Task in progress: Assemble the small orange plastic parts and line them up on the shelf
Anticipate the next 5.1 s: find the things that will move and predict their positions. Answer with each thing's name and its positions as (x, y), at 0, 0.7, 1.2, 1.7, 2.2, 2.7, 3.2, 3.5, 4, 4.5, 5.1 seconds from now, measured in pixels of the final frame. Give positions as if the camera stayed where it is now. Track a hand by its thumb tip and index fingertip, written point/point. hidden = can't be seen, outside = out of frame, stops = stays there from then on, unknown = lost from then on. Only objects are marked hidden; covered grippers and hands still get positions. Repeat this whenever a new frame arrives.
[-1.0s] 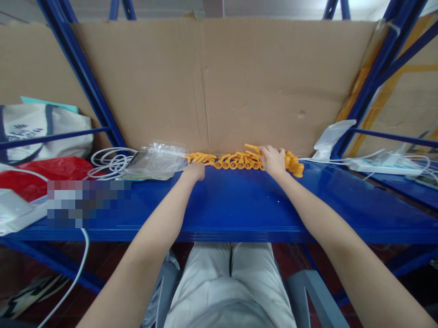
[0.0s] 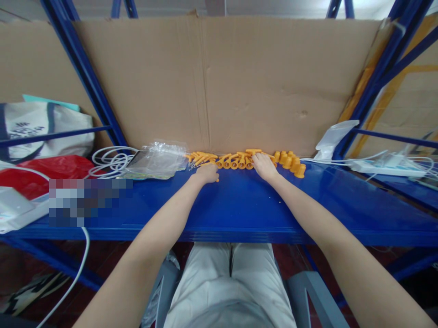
orange T-handle corkscrew: (210, 175) (212, 175) (212, 176) (218, 182) (228, 180) (234, 179) (234, 176) (233, 175) (234, 172) stops
orange plastic sleeve: (301, 170) (301, 170) (300, 172) (299, 173) (279, 173) (265, 169) (257, 172) (259, 171) (249, 170) stops
left hand: (215, 175)/(215, 174) (216, 175)/(217, 174) (216, 180)/(219, 175) (218, 176)/(216, 177) (226, 174)/(222, 175) (227, 180)/(227, 180) (229, 178)/(229, 177) (227, 177)/(227, 176) (230, 175)/(231, 175) (228, 174)/(230, 170) (228, 173)/(229, 171)
right hand: (253, 160)/(251, 160) (254, 162)/(251, 159) (283, 150)/(283, 149) (298, 166)/(299, 166) (274, 175)/(277, 171) (265, 174)/(263, 171) (258, 176)/(253, 172) (259, 176)/(254, 171) (248, 174)/(243, 172) (245, 174)/(245, 167) (247, 159)/(250, 174)

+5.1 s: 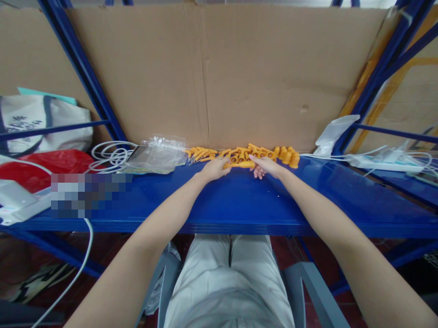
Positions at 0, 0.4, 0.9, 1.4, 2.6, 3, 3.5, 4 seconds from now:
orange T-handle corkscrew: (233, 165) (232, 165) (232, 165) (233, 165) (244, 137) (245, 142) (249, 148) (251, 147)
orange plastic sleeve: (248, 164) (246, 164) (246, 165) (248, 164) (258, 141) (254, 146) hidden hidden
left hand: (228, 168)/(229, 166) (228, 168)/(229, 168) (229, 167)/(229, 167) (229, 167)/(230, 166) (208, 164)/(208, 153) (206, 165)/(207, 159) (204, 164)/(204, 157) (200, 163)/(202, 159)
right hand: (246, 154)/(249, 170) (244, 162)/(248, 166) (244, 159)/(247, 166) (247, 152)/(250, 170) (255, 144)/(260, 139) (251, 147)/(249, 141) (249, 151)/(245, 150) (249, 156)/(245, 149)

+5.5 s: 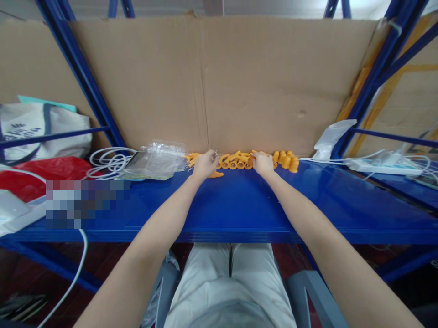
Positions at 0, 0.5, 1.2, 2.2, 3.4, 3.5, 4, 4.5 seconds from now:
orange T-handle corkscrew: (215, 170) (216, 172) (216, 173) (217, 175) (219, 175) (221, 174) (223, 174) (225, 175)
orange plastic sleeve: hidden hidden hidden hidden hidden (267, 169) (250, 168) (247, 168)
left hand: (216, 157)/(216, 160) (222, 159)/(215, 168) (226, 161)/(215, 170) (229, 164)/(218, 177) (231, 172)/(218, 179) (231, 176)/(218, 180) (231, 178)/(219, 180) (231, 179)/(222, 181)
right hand: (255, 158)/(251, 157) (245, 164)/(244, 155) (247, 160)/(247, 155) (283, 149)/(283, 142) unknown

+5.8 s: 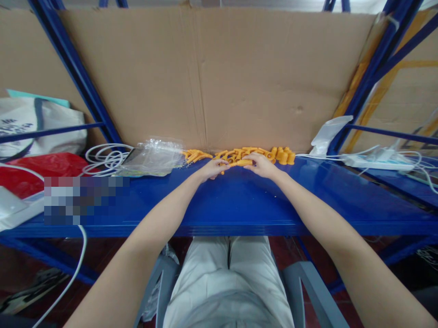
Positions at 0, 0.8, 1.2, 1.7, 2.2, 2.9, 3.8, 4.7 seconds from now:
orange T-handle corkscrew: (228, 166) (226, 165) (226, 166) (226, 165) (226, 163) (227, 164) (238, 140) (244, 147)
orange plastic sleeve: (244, 162) (242, 162) (242, 165) (241, 164) (241, 161) (242, 163) (251, 143) hidden
right hand: (242, 166)/(238, 161) (246, 167)/(241, 158) (242, 158)/(248, 169) (243, 163)/(246, 165) (243, 163)/(243, 160) (244, 152)/(248, 169) (248, 146)/(249, 138) (238, 159)/(234, 148)

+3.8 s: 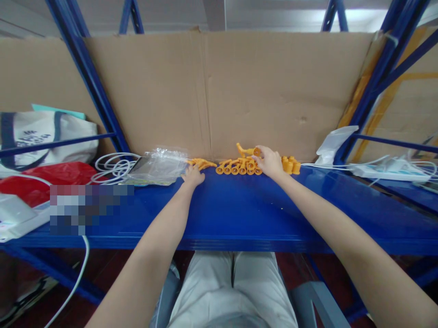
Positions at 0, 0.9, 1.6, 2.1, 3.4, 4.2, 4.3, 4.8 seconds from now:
orange T-handle corkscrew: (243, 149) (248, 157) stops
orange T-handle corkscrew: hidden (195, 166) (214, 175) (219, 176) (226, 180) (230, 174) stops
orange plastic sleeve: hidden hidden hidden (291, 168) (252, 178) (248, 173) stops
right hand: (252, 155)/(253, 148) (243, 168)/(238, 157) (285, 168)/(285, 160) (290, 168)/(289, 165) (254, 180)/(250, 176) (246, 176)/(244, 173) (245, 175)/(245, 171) (245, 174)/(247, 171)

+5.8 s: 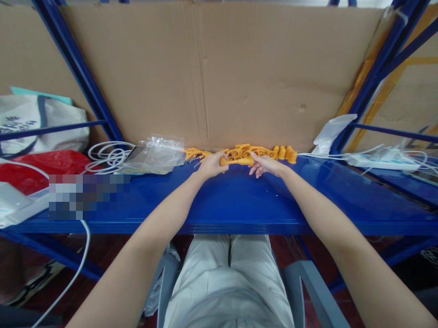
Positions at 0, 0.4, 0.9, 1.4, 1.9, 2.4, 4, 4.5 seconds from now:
orange T-handle corkscrew: (229, 162) (228, 162) (228, 162) (237, 137) (236, 140) (240, 145) stops
orange plastic sleeve: (246, 161) (245, 162) (244, 161) (251, 141) hidden hidden (244, 154) (244, 154)
orange T-handle corkscrew: hidden hidden hidden hidden hidden hidden (216, 167) (225, 165)
orange plastic sleeve: hidden hidden hidden (291, 157) (291, 157) (291, 157) (291, 159) (280, 140)
left hand: (226, 167)/(226, 161) (226, 167)/(226, 161) (226, 167)/(225, 161) (207, 158)/(204, 149) (200, 162)/(201, 158) (202, 163)/(202, 162) (220, 160)/(222, 161) (231, 168)/(234, 166)
right hand: (247, 152)/(248, 165) (246, 156)/(249, 165) (245, 160)/(245, 160) (248, 145)/(249, 139) (238, 145)/(235, 143) (241, 152)/(236, 149) (285, 161)/(286, 156) (278, 144)/(279, 134)

